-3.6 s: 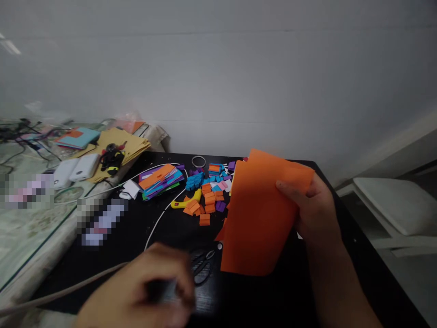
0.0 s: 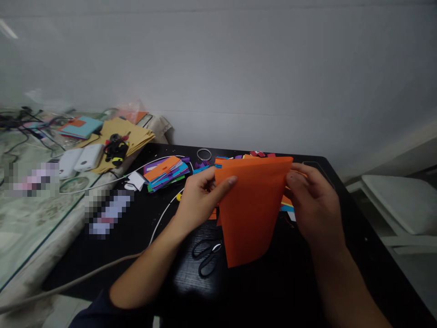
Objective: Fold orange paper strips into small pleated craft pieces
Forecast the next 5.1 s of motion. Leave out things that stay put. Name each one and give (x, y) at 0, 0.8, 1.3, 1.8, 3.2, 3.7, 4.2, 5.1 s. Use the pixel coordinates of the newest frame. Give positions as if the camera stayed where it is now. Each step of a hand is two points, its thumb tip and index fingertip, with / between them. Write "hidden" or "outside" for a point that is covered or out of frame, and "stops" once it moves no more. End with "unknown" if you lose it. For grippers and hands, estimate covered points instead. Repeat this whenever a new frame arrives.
orange paper sheet: (251, 208) (254, 215) (258, 229) (252, 220) (241, 207) (241, 207) (241, 209) (249, 209)
left hand: (236, 179)/(234, 183) (236, 178)/(233, 183) (238, 176)/(238, 185) (236, 175)/(240, 181) (247, 187)/(235, 200) (245, 186)/(236, 196) (242, 184)/(237, 192) (239, 177)/(225, 193)
right hand: (287, 174)/(284, 165) (289, 171)/(283, 166) (285, 170)/(268, 165) (285, 167)/(271, 167) (246, 195)/(271, 161) (309, 167)/(326, 174) (292, 161)/(288, 162) (250, 193)/(271, 159)

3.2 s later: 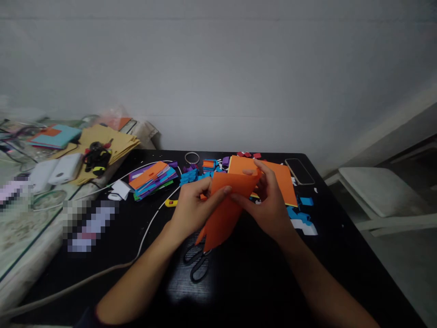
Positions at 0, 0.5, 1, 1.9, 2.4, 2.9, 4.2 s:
orange paper sheet: (225, 208) (225, 208) (225, 209) (232, 209) (232, 209) (218, 214) (228, 212)
left hand: (229, 188)/(219, 201) (227, 187)/(221, 198) (224, 186)/(221, 193) (221, 179)/(210, 195) (218, 177)/(203, 195) (218, 182)/(211, 172) (224, 191)/(227, 187)
right hand: (229, 195)/(251, 161) (290, 164)/(304, 170) (272, 160)/(269, 161) (232, 193)/(251, 160) (240, 185)/(251, 163) (238, 205)/(237, 189) (238, 195)/(231, 186)

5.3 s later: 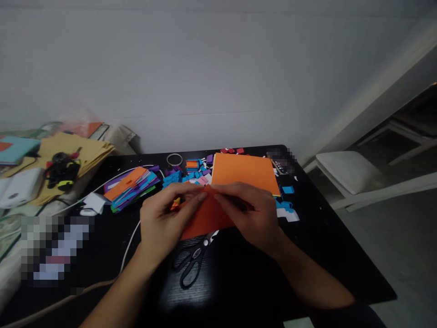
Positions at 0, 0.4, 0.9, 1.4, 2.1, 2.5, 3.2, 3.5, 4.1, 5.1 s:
orange paper sheet: (206, 215) (201, 216) (194, 211) (193, 209) (199, 259) (212, 232) (215, 227) (204, 203) (211, 209) (209, 204)
left hand: (203, 195)/(203, 187) (194, 188)/(193, 190) (170, 176)/(169, 178) (163, 179)/(163, 178) (211, 212)/(208, 217) (183, 187)/(184, 194) (212, 214)/(209, 219) (187, 186)/(188, 183) (186, 185)/(183, 184) (172, 173)/(179, 179)
right hand: (216, 196)/(209, 190) (216, 200)/(213, 182) (232, 181)/(236, 170) (227, 182)/(232, 180) (205, 216)/(208, 202) (222, 202)/(223, 198) (216, 208)/(214, 187) (234, 183)/(239, 174) (230, 181)/(231, 181) (236, 170)/(233, 170)

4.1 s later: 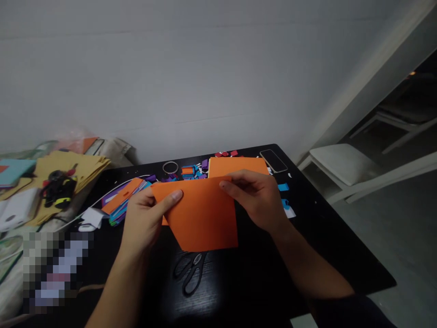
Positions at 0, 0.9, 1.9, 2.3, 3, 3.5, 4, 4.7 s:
orange paper sheet: (203, 213) (202, 208) (241, 281) (246, 289) (237, 273) (225, 276) (230, 276) (231, 274)
black-handled scissors: (192, 267) (192, 267) (192, 267) (192, 267) (194, 245) (178, 243) stops
left hand: (179, 192)/(177, 191) (164, 182)/(172, 186) (244, 232)/(243, 239) (219, 260)/(211, 271) (187, 265)/(189, 248) (214, 275)/(218, 254) (216, 275)/(216, 251) (214, 274)/(215, 252)
right hand: (219, 185)/(219, 184) (225, 173)/(224, 174) (240, 229)/(249, 234) (252, 240)/(259, 244) (252, 244)/(243, 238) (218, 271)/(210, 251) (242, 255)/(233, 238) (246, 250)/(236, 236)

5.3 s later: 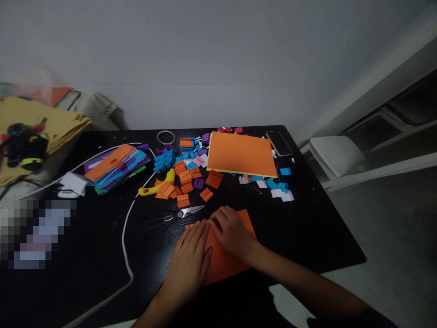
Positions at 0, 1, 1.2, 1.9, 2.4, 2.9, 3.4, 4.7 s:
left hand: (208, 246)/(211, 226) (208, 248)/(210, 227) (208, 248)/(209, 227) (217, 227)/(217, 232) (216, 216)/(210, 225) (191, 223)/(187, 234) (184, 226)/(181, 236) (184, 225)/(181, 236)
right hand: (211, 219)/(211, 223) (215, 218)/(214, 223) (228, 210)/(228, 215) (228, 217)/(227, 220) (227, 217)/(227, 221) (228, 218)/(229, 221) (200, 226)/(198, 229) (246, 208)/(248, 216)

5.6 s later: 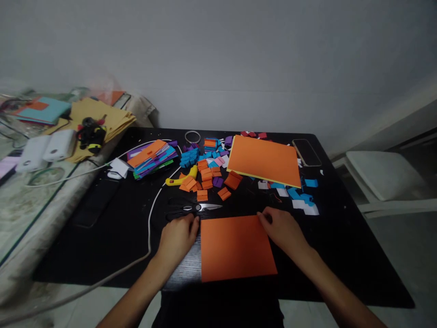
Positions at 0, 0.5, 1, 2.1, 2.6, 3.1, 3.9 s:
left hand: (197, 218)/(194, 228) (223, 246)/(228, 228) (214, 244)/(216, 224) (193, 224)/(194, 220) (194, 232)/(203, 224) (201, 238)/(209, 229) (195, 237)/(205, 233)
right hand: (259, 213)/(262, 223) (237, 233)/(230, 222) (251, 232)/(242, 220) (260, 272)/(251, 222) (258, 267)/(249, 224) (255, 252)/(249, 228) (258, 235)/(251, 230)

